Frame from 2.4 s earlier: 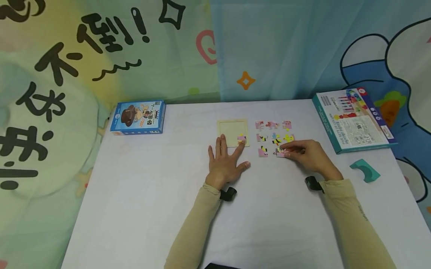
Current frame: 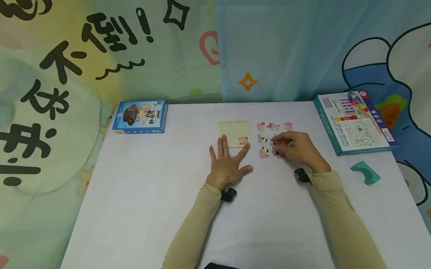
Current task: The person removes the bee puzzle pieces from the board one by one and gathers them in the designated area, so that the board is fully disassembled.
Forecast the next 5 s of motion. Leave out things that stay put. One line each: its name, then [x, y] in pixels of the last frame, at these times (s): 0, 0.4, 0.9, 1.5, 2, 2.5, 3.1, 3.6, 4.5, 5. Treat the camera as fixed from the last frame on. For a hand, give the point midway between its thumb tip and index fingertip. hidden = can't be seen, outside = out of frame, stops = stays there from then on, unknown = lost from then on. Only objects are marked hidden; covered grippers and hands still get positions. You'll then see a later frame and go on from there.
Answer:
pink and yellow corner puzzle piece: [243, 140] [243, 140] [243, 140] [243, 140] [243, 139] [259, 135] [291, 144] [298, 151] stops
right hand: [276, 144] [256, 135] [249, 137] [248, 136] [248, 135] [263, 132] [292, 139] [302, 146] [303, 152] [301, 152]

